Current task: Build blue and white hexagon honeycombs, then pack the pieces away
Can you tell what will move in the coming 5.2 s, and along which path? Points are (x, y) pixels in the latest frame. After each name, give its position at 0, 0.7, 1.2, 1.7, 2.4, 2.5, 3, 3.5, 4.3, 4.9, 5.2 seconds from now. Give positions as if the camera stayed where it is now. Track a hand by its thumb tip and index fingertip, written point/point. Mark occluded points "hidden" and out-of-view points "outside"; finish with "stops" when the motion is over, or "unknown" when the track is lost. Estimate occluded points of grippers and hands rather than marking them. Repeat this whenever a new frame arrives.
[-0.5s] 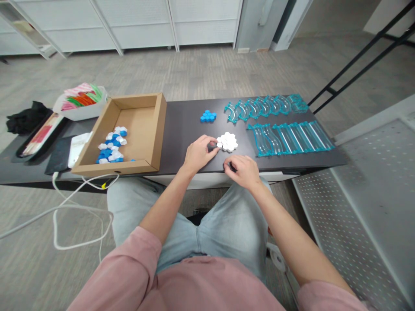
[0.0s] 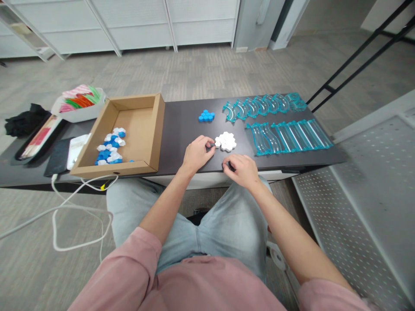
left hand: (212, 148)/(214, 145) (212, 147)/(213, 139) (214, 146)/(216, 140) (213, 146)/(215, 140) (220, 150)/(213, 136) (219, 150)/(213, 136) (220, 148)/(214, 137) (219, 148)/(212, 142) (219, 148)/(213, 147) stops
right hand: (225, 164)/(224, 166) (226, 162)/(225, 160) (229, 159)/(228, 154) (228, 158)/(227, 154) (230, 156)/(228, 146) (231, 155)/(228, 147) (231, 155)/(232, 144) stops

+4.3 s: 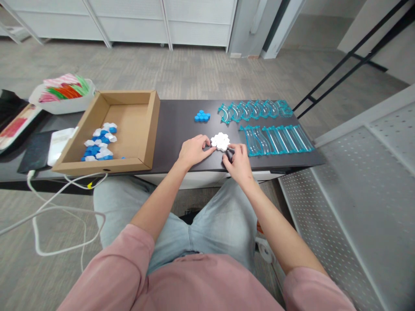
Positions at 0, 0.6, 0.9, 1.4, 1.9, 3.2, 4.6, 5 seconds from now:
white hexagon piece: hidden hidden hidden hidden hidden hidden (116, 144) (135, 113)
left hand: (214, 148)/(208, 147) (214, 148)/(210, 146) (214, 148)/(210, 146) (214, 148)/(209, 146) (214, 147)/(209, 146) (216, 158)/(212, 157) unknown
right hand: (225, 156)/(227, 147) (225, 156)/(227, 147) (224, 155)/(227, 145) (224, 155)/(226, 145) (224, 155)/(225, 145) (224, 156)/(228, 149) (117, 144)/(114, 143) (136, 117)/(132, 113)

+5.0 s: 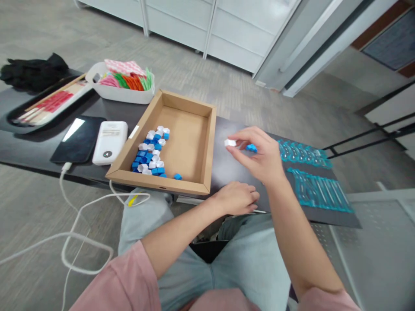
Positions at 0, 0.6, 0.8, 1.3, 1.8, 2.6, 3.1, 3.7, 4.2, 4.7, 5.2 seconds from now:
white hexagon piece: (230, 143) (271, 198) (271, 197) (272, 196) (271, 193) stops
blue hexagon piece: (178, 176) (178, 176) (178, 176) (178, 176) (178, 176) (178, 176) (178, 176) (178, 176) (178, 176) (184, 165) (256, 150)
left hand: (257, 205)/(255, 202) (252, 199)/(250, 197) (252, 198)/(250, 197) (252, 198)/(250, 197) stops
right hand: (229, 147)/(227, 141) (270, 201)/(274, 199) (269, 200)/(275, 196) (272, 198)/(273, 195) (271, 195)/(273, 194) (276, 196)/(275, 194) (277, 196)/(277, 193) (273, 188)/(271, 185) (184, 176)/(174, 177) (188, 169)/(184, 165) (255, 154)/(254, 147)

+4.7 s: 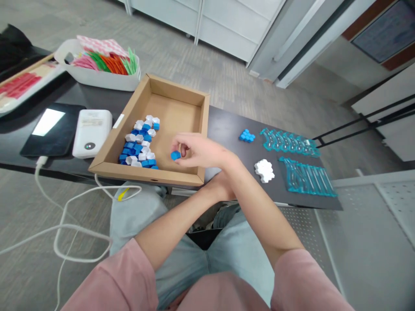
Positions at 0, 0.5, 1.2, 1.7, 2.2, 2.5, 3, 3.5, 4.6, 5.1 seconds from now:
blue hexagon piece: (176, 155) (251, 138) (258, 143) (257, 142) stops
right hand: (180, 160)/(176, 155) (249, 143)/(248, 135) (258, 145)/(256, 142) (255, 145)/(255, 141) (254, 144)/(256, 142) (253, 144)/(254, 142) (256, 144)/(254, 141) (256, 144)/(254, 141) (204, 146)/(201, 146) (161, 167)/(151, 173)

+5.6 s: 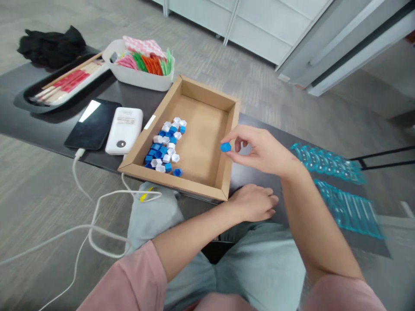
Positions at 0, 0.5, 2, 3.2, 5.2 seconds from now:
blue hexagon piece: (226, 148) (293, 141) (278, 147) (279, 146) hidden
blue hexagon piece: (178, 172) (178, 172) (178, 172) (178, 172) (221, 143)
right hand: (228, 154)/(223, 148) (293, 144)/(291, 140) (282, 143)/(280, 144) (280, 143)/(278, 145) (219, 143)/(209, 145)

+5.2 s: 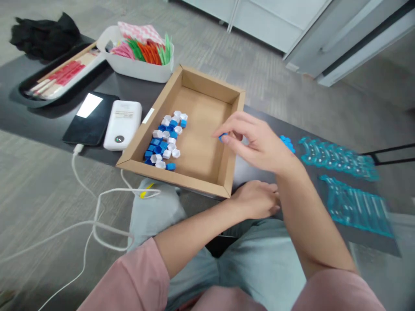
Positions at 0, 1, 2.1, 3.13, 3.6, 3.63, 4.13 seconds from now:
blue hexagon piece: (223, 137) (285, 136) stops
right hand: (221, 137)/(210, 140) (285, 133)/(286, 131) (281, 135)/(280, 135) (278, 135)/(276, 132) (280, 133)/(279, 133) (281, 133)/(280, 133) (303, 122)/(298, 122)

